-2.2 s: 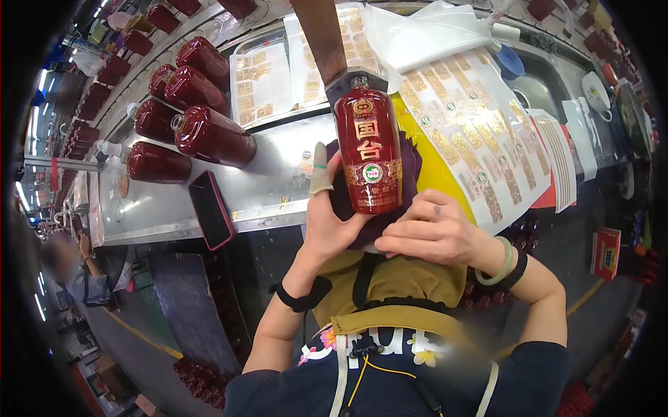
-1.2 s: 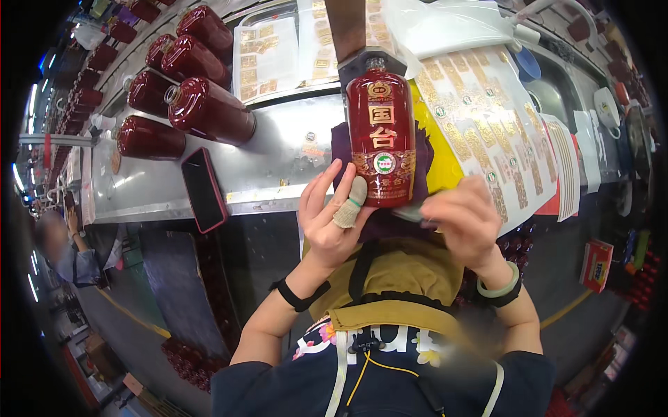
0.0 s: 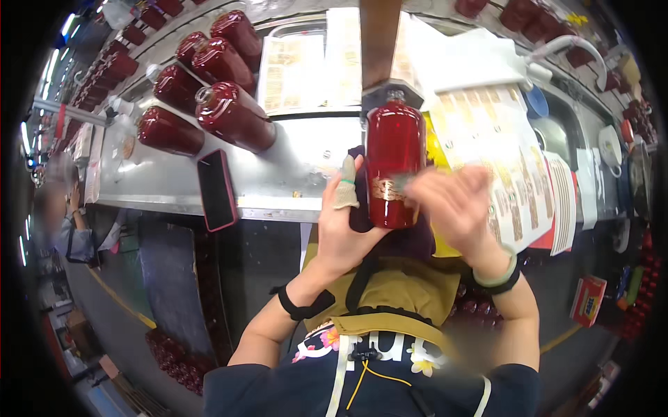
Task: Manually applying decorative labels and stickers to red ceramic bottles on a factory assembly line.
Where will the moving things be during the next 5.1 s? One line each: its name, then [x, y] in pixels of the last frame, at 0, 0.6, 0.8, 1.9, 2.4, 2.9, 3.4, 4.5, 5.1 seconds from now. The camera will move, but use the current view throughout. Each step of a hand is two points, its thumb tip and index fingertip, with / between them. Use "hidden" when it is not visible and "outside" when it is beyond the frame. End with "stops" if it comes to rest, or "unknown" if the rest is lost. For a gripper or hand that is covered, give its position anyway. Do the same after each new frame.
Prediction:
red ceramic bottle with gold decoration: [395, 162] [393, 163] [393, 163] [390, 166] [391, 166] [393, 164] [382, 165] [394, 164] [392, 168]
dark flat squeegee: [401, 185] [450, 169] [466, 204] [426, 210] [460, 183] [435, 149] hidden hidden [437, 149]
square gold character decal: hidden hidden hidden hidden [382, 150] [388, 150] [375, 151] [399, 157] [396, 159]
left hand: [391, 217]/[358, 159] [307, 122]/[294, 97] [301, 117]/[306, 109] [352, 152]/[339, 99] [362, 152]/[326, 107] [363, 133]/[384, 134] [348, 131]/[365, 121] [375, 135]/[378, 120] [388, 144]/[370, 119]
right hand: [414, 199]/[412, 187] [461, 167]/[454, 152] [436, 201]/[451, 173] [399, 223]/[423, 153] [416, 211]/[437, 147] [399, 149]/[420, 113] [378, 153]/[407, 114] [413, 137]/[418, 114] [397, 147]/[415, 116]

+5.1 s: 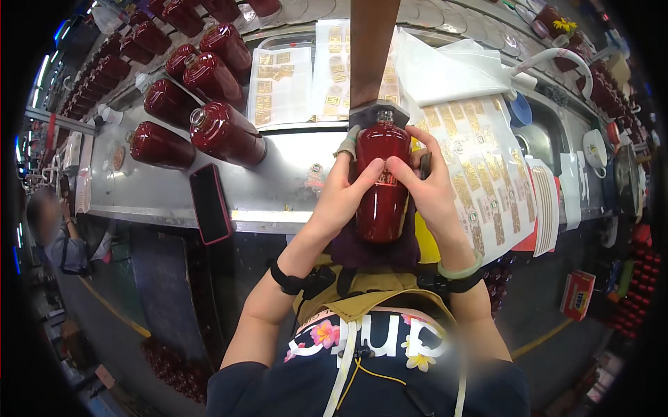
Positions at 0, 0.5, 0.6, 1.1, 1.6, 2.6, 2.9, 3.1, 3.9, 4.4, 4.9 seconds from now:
dark flat squeegee: [425, 165] [426, 168] [426, 168] [429, 167] [426, 168] [410, 212] [405, 215] [404, 216] [413, 213] [423, 183] [429, 176]
left hand: [379, 161]/[362, 134] [381, 158]/[362, 132] [380, 158]/[361, 131] [369, 149]/[366, 133] [380, 154]/[361, 130] [381, 166]/[358, 132] [381, 167]/[358, 130] [381, 167]/[358, 130] [373, 158]/[358, 129] unknown
right hand: [387, 163]/[404, 132] [390, 167]/[407, 132] [391, 167]/[406, 131] [398, 162]/[408, 131] [392, 166]/[407, 133] [412, 197]/[411, 183] [406, 202]/[406, 187] [404, 203]/[406, 188] [413, 201]/[412, 185] [391, 181]/[407, 176] [403, 175]/[411, 165]

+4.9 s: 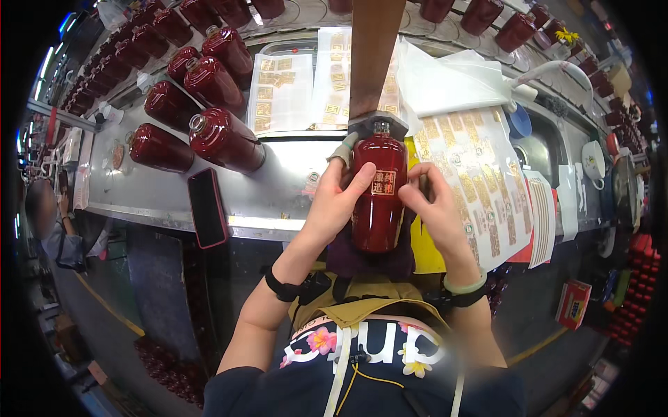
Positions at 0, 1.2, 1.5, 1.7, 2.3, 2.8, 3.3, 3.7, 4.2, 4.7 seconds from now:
dark flat squeegee: [425, 188] [381, 197] [368, 157] [359, 130] [409, 158] [447, 181] [529, 202] [482, 212] hidden hidden
square gold character decal: [383, 182] [380, 183] [382, 182] [384, 180] [379, 180] [375, 180] [348, 177] [349, 180] hidden hidden
left hand: [373, 166]/[355, 138] [301, 157]/[331, 143] [302, 155]/[335, 142] [297, 161]/[333, 143] [301, 165]/[338, 152] [385, 260]/[358, 196] [377, 255]/[338, 188] [397, 241]/[347, 181] [388, 251]/[341, 187] [389, 241]/[348, 181]
right hand: [399, 187]/[407, 177] [400, 191]/[391, 188] [371, 225]/[359, 214] [382, 143]/[376, 132] [372, 187]/[366, 170] [450, 179]/[449, 163] [514, 191]/[519, 198] [461, 205]/[467, 203] [517, 183]/[521, 188] [546, 182]/[546, 183]

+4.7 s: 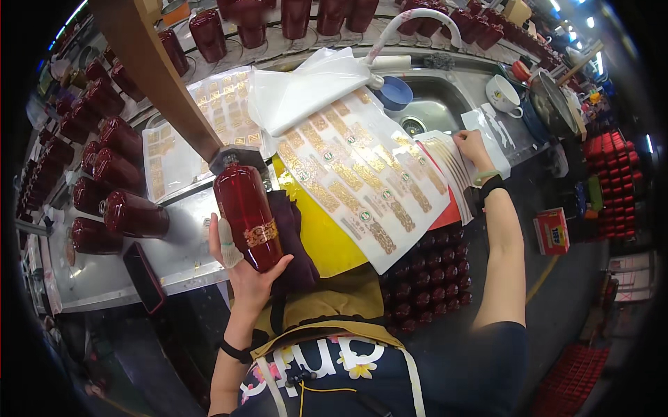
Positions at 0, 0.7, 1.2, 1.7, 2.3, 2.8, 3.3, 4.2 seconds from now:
dark flat squeegee: hidden [406, 215] [305, 267] [310, 261] stops
left hand: [290, 258]/[222, 218] [277, 260]/[221, 228] [271, 277]/[229, 233] [262, 267]/[233, 233] [257, 264]/[232, 232] unknown
right hand: [453, 137]/[455, 137] [381, 206]/[385, 204] [279, 268]/[283, 266] [284, 261]/[294, 259] stops

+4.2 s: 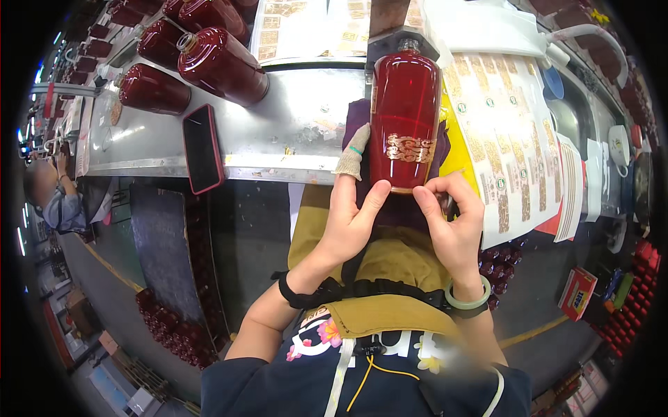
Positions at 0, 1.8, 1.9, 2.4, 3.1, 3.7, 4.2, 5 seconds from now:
dark flat squeegee: [448, 205] [461, 208] [462, 206] [468, 201] [463, 201] stops
left hand: [382, 181]/[363, 132] [382, 182]/[381, 177] [378, 181]/[376, 175] [377, 188]/[379, 183] [376, 183]/[375, 173] [379, 183]/[378, 175] [380, 189]/[394, 182] [387, 187]/[391, 183]
right hand: [417, 191]/[427, 194] [428, 196]/[440, 197] [429, 197]/[441, 198] [435, 191]/[446, 194] [430, 193]/[441, 193] stops

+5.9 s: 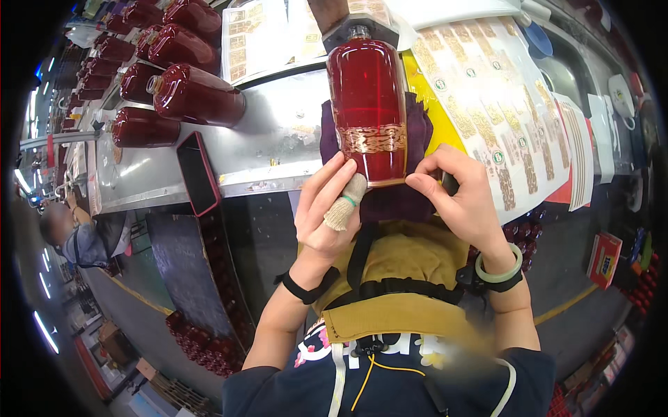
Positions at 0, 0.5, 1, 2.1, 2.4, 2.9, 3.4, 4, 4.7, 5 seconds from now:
dark flat squeegee: [449, 182] [449, 181] [449, 184] [443, 183] [443, 184] [442, 184] [434, 178] stops
square gold character decal: hidden hidden hidden [377, 90] [379, 90] [378, 90] [354, 93] [353, 93] [351, 93] [349, 87]
thin gold decal strip: [387, 182] [399, 180] [391, 182] [384, 182] [387, 182] [393, 181] [382, 184] [379, 183] [367, 184] [379, 175]
left hand: [361, 177]/[354, 176] [373, 186]/[379, 179] [362, 180]/[359, 180] [361, 178]/[356, 180] [358, 181]/[361, 175] [373, 184]/[378, 177] [358, 180]/[356, 170] [359, 181]/[353, 170] [375, 191]/[367, 172] [384, 182]/[404, 162]
right hand: [410, 181]/[424, 180] [412, 179]/[424, 177] [410, 180]/[422, 180] [406, 181]/[416, 179] [404, 181]/[416, 178] [404, 179]/[415, 177] [398, 177]/[410, 173] [396, 176]/[406, 174] [428, 169]/[416, 160] [442, 161]/[436, 146]

